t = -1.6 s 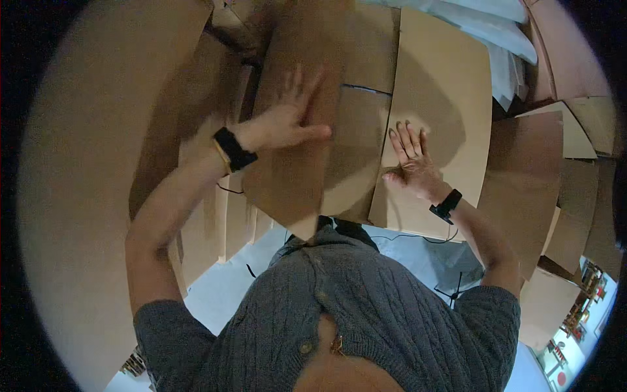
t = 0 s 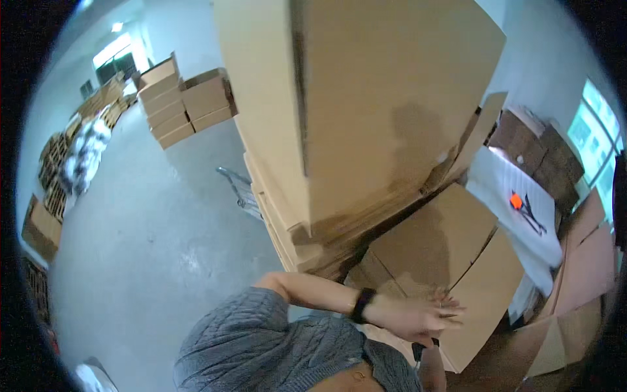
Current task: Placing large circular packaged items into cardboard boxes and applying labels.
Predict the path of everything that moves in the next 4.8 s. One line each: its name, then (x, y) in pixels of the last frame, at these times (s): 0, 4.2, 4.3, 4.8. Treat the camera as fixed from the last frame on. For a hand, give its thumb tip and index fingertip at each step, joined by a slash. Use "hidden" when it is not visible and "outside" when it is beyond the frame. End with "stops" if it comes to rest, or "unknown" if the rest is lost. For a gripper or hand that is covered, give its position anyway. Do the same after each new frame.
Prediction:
large cardboard box: (436, 274) (457, 306) (467, 307) (459, 283)
left hand: (427, 345)/(457, 326) (459, 195)/(481, 158) (450, 234)/(477, 228) (404, 294)/(437, 268)
right hand: (422, 313)/(435, 297) (568, 277)/(581, 279) (554, 295)/(568, 284) (506, 298)/(515, 289)

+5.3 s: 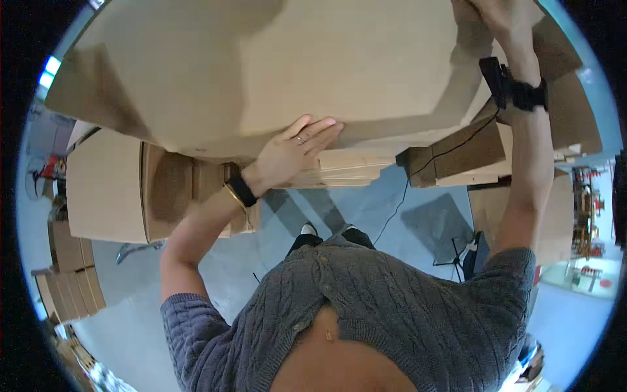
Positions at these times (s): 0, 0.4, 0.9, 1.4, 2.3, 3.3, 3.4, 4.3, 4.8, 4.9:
large cardboard box: (304, 73) (350, 105) (331, 123) (364, 129) (336, 104) hidden hidden hidden hidden hidden
left hand: (308, 154)/(336, 132) (326, 151)/(345, 128) (254, 251)/(245, 234) (251, 198)/(253, 141) (261, 133)/(259, 117) (437, 274)/(466, 253) (471, 300)/(496, 284) outside outside/(481, 391) outside
right hand: outside (489, 184)/(537, 171) (405, 254)/(402, 244) (388, 246)/(391, 232) (351, 230)/(385, 210) outside outside outside outside outside

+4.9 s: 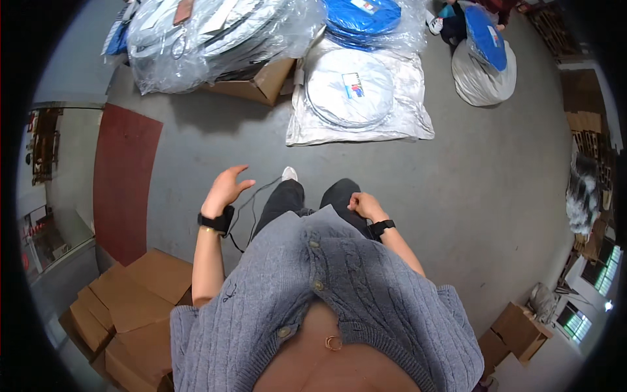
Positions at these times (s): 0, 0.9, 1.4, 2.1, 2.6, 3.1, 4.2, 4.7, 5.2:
barcode label sheet: (299, 75) (299, 75) (298, 79) (297, 85) (336, 64) (345, 81) (357, 81) (328, 81) (302, 102)
small barcode sticker: hidden hidden hidden hidden hidden (345, 73) (358, 79) (391, 60) (354, 89)
small barcode sticker: hidden hidden hidden hidden hidden (334, 78) (347, 82) (328, 91) (307, 102)
left hand: (252, 184)/(245, 166) (367, 202)/(364, 205) (329, 99)/(325, 95) (334, 100)/(326, 96) (322, 79)/(329, 83) (338, 79)/(337, 75) (350, 83)/(350, 79) (313, 75)/(309, 72) (310, 100)/(298, 97)
right hand: (349, 208)/(354, 206) (422, 174)/(421, 175) (299, 78)/(302, 69) (302, 86)/(299, 76) (344, 68)/(341, 67) (361, 73)/(358, 66) (361, 80)/(361, 76) (395, 59)/(393, 56) (354, 88)/(354, 86)

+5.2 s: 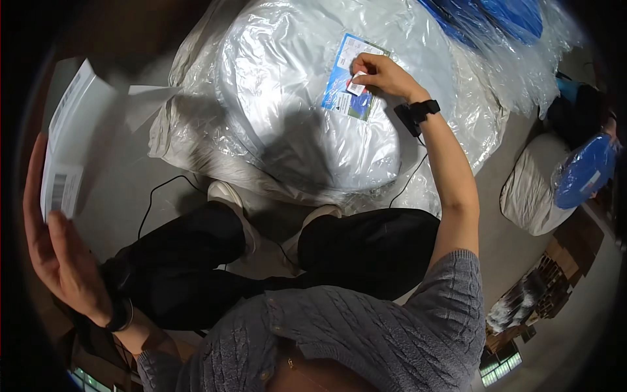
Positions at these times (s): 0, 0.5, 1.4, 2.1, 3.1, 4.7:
barcode label sheet: (86, 137) (122, 149) (114, 112) hidden (507, 121) hidden
round white package in plastic: (328, 88) (328, 88) (344, 83) (311, 248) (280, 317) (280, 317)
small barcode sticker: (62, 191) (68, 195) (77, 159) hidden (496, 107) (336, 53)
left hand: (48, 209)/(43, 151) (54, 210)/(48, 156) (69, 173)/(58, 117) unknown
right hand: (356, 82)/(361, 76) (346, 81)/(349, 64) (447, 79)/(457, 83) (468, 282)/(511, 269) (525, 166)/(552, 166) (331, 60)/(337, 49)

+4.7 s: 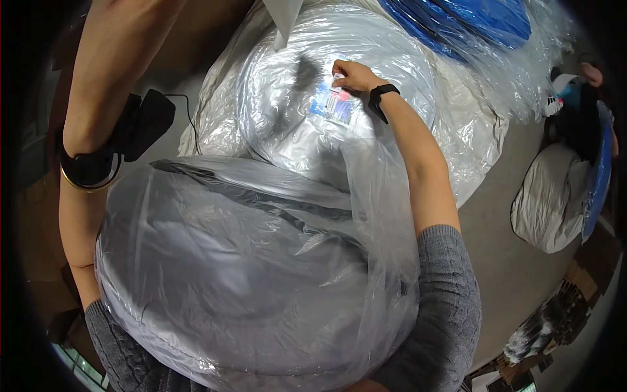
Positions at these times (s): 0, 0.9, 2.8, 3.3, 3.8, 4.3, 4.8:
barcode label sheet: hidden outside (42, 165) (72, 337) outside outside (194, 386)
round white package in plastic: (255, 274) (255, 274) (226, 131) (236, 157) (178, 273) (166, 375) (135, 390)
round white package in plastic: (333, 98) (339, 88) (252, 71) (224, 76) (130, 221) (138, 372) hidden
right hand: (334, 85)/(339, 74) (411, 74)/(430, 75) (340, 122)/(337, 67) (295, 135)/(299, 69) (180, 247)/(175, 206) (150, 379)/(145, 370) (99, 391)/(102, 386)

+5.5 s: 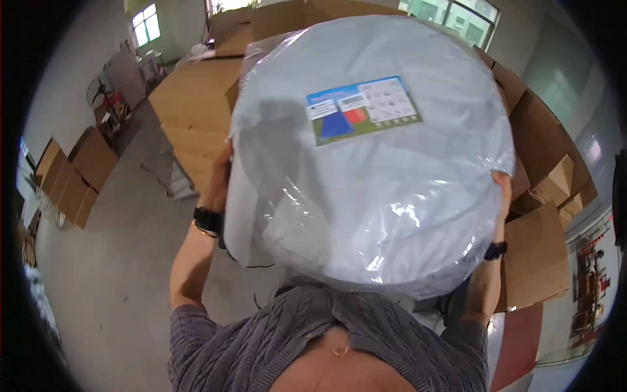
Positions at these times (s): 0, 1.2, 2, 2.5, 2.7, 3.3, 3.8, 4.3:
barcode label sheet: (241, 201) (291, 62) (285, 57) (304, 74) (356, 53) (406, 73) hidden hidden
round white package in plastic: (372, 152) (364, 93) (355, 77) (355, 77) (355, 77) (355, 77) hidden hidden
small barcode sticker: (352, 101) hidden (351, 70) hidden hidden hidden hidden hidden
left hand: (230, 141)/(256, 138) (302, 46)/(308, 52) (261, 35)/(277, 31) (291, 46)/(299, 48) (343, 38)/(353, 41) (426, 83)/(438, 102) unknown
right hand: (494, 171)/(484, 172) (419, 118)/(420, 111) (372, 154)/(376, 161) (364, 77)/(361, 65) (352, 68)/(371, 53) (436, 92)/(450, 63) unknown

